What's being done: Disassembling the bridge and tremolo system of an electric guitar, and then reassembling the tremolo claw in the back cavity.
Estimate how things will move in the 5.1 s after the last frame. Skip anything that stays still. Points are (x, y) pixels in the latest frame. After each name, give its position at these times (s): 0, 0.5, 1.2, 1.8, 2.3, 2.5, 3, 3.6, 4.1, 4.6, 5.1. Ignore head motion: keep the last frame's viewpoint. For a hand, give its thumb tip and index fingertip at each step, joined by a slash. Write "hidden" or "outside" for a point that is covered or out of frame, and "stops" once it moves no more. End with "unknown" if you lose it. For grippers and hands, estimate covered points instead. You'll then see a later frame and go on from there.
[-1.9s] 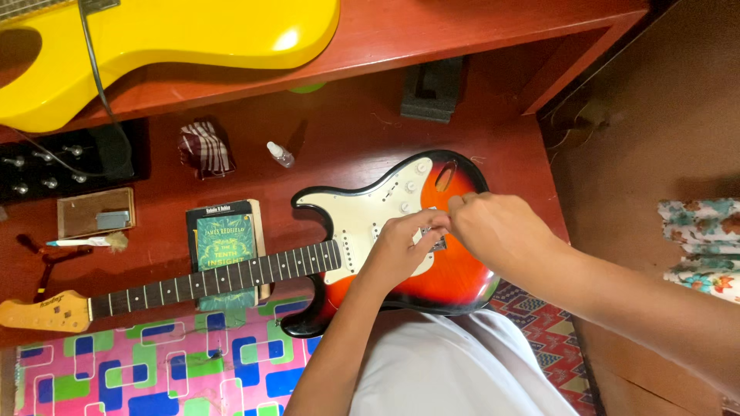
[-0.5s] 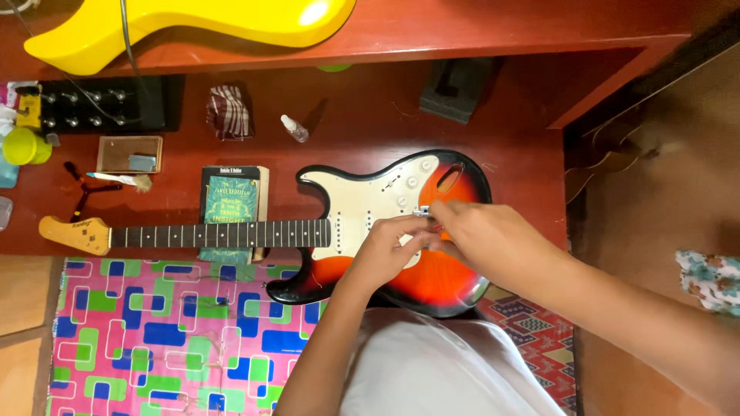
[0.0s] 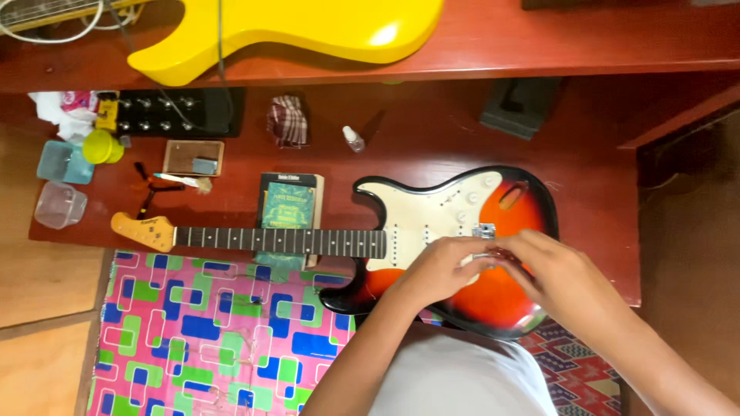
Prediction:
sunburst electric guitar: (400, 246) (393, 243) (386, 238) (385, 227) (393, 222) (394, 223) (412, 233) (394, 235) stops
red-handled screwdriver: (497, 253) (362, 243) (286, 231) (298, 211) (288, 195) (288, 193) (296, 209) (418, 254) (499, 234) (474, 232) (480, 234)
left hand: (494, 260)/(506, 255) (256, 229)/(257, 210) (255, 251)/(253, 223) (232, 225)/(227, 202) (288, 231)/(278, 223) (299, 227)/(298, 230) (252, 257)/(257, 253) (384, 245)/(389, 244) (469, 230)/(471, 221) (459, 237)/(461, 234) (462, 238)/(462, 233)
right hand: (503, 269)/(492, 246) (354, 244)/(363, 242) (282, 255)/(288, 231) (294, 240)/(301, 211) (277, 228)/(292, 197) (275, 228)/(291, 196) (289, 239)/(306, 209) (402, 257)/(398, 250) (492, 239)/(493, 235) (480, 242)/(479, 233) (483, 247)/(477, 240)

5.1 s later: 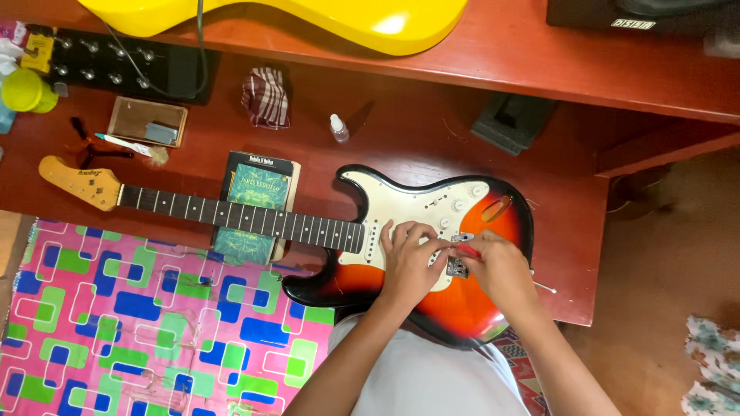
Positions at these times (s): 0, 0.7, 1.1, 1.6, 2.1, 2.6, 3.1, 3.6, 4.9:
red-handled screwdriver: (465, 250) (524, 268) (523, 269) (521, 264) (508, 250) (498, 244) (498, 241) (493, 240) (500, 239)
left hand: (447, 252)/(447, 247) (453, 249)/(454, 247) (452, 249)/(453, 247) (453, 249)/(454, 247) (453, 250)/(455, 247) (523, 252)/(525, 233) (508, 249)/(510, 235) (502, 250)/(509, 227) (489, 253)/(499, 234)
right hand: (466, 264)/(460, 256) (531, 247)/(505, 266) (529, 249)/(503, 271) (529, 243)/(502, 266) (512, 232)/(496, 258) (481, 237)/(481, 251) (486, 251)/(489, 246) (482, 259)/(485, 239) (490, 250)/(505, 232)

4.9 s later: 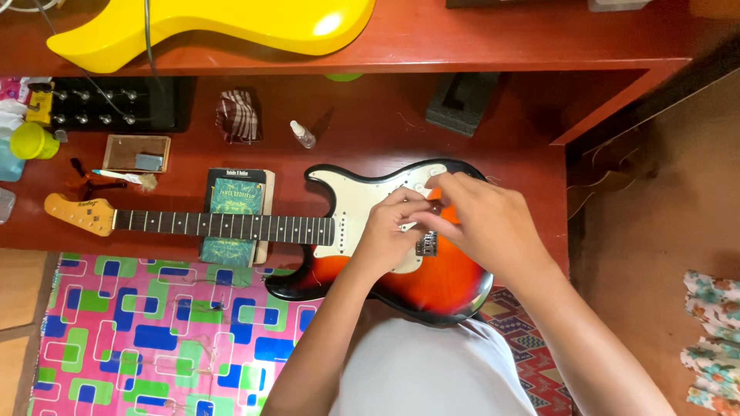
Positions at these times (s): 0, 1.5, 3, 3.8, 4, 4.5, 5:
red-handled screwdriver: (436, 207) (428, 209) (441, 205) (429, 207) (433, 206) (426, 203) (421, 205)
left hand: (433, 223)/(439, 205) (429, 224)/(439, 222) (433, 218)/(447, 205) (430, 217)/(442, 207) (431, 215)/(432, 210) (426, 214)/(439, 211) (423, 218)/(434, 206)
right hand: (423, 216)/(433, 197) (430, 218)/(434, 206) (446, 218)/(447, 213) (439, 216)/(440, 207) (436, 215)/(444, 201) (445, 213)/(444, 211) (439, 213)/(446, 212)

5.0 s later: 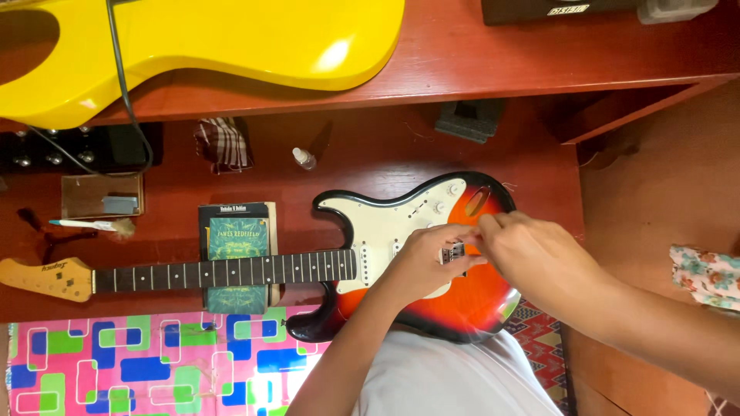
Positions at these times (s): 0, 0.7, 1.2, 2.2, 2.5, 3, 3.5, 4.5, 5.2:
red-handled screwdriver: (467, 239) (479, 254) (473, 257) (277, 312) (181, 360) (105, 358) outside outside outside
left hand: (476, 257)/(482, 240) (475, 261)/(489, 250) (463, 267)/(482, 264) (282, 306)/(299, 281) (184, 360)/(219, 349) (108, 361)/(146, 351) outside outside outside
right hand: (488, 246)/(495, 244) (496, 262)/(496, 262) (480, 266)/(490, 256) (355, 353)/(358, 343) (223, 377)/(236, 371) (157, 362)/(168, 369) outside/(3, 360) outside outside

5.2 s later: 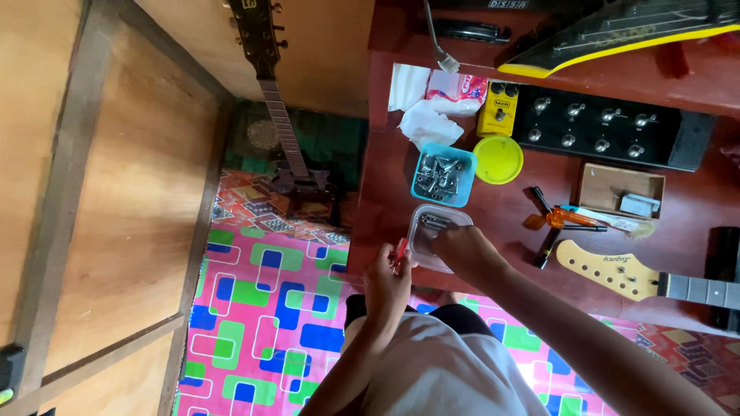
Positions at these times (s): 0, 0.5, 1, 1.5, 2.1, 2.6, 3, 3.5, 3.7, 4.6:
red-handled screwdriver: (400, 253) (396, 254) (533, 325) outside outside outside outside outside outside outside
left hand: (409, 255)/(407, 255) (408, 254)/(408, 255) (566, 323)/(564, 321) outside outside outside outside outside outside outside
right hand: (449, 247)/(448, 253) (445, 239)/(451, 239) (550, 327)/(543, 333) outside outside outside outside outside outside outside

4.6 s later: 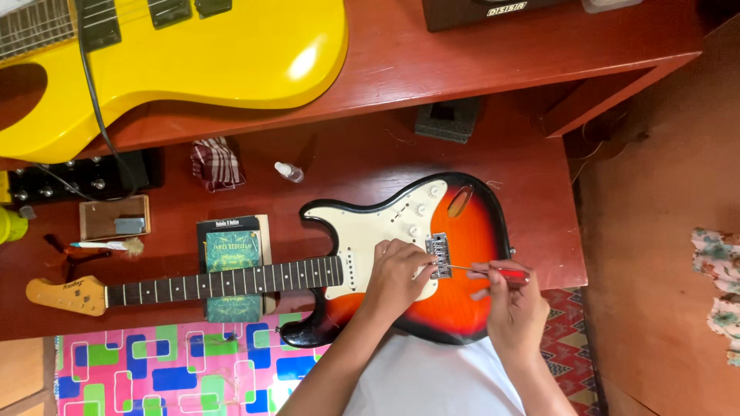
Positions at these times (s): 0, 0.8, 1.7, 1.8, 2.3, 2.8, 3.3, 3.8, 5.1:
red-handled screwdriver: (493, 273) (478, 274) (473, 275) (471, 272) (475, 272) (463, 260) (471, 264) (467, 248) (442, 276)
left hand: (437, 269)/(436, 258) (429, 267)/(432, 261) (430, 264)/(431, 261) (429, 265)/(431, 262) (426, 267)/(430, 265) (448, 269)/(455, 245) (485, 277)/(483, 258) (472, 257)/(474, 247) (441, 278)/(460, 267)
right hand: (494, 273)/(495, 267) (479, 276)/(481, 268) (466, 278)/(475, 267) (468, 274)/(476, 265) (474, 270)/(477, 264) (446, 263)/(451, 259) (468, 268)/(465, 261) (459, 253)/(465, 248) (448, 289)/(437, 275)

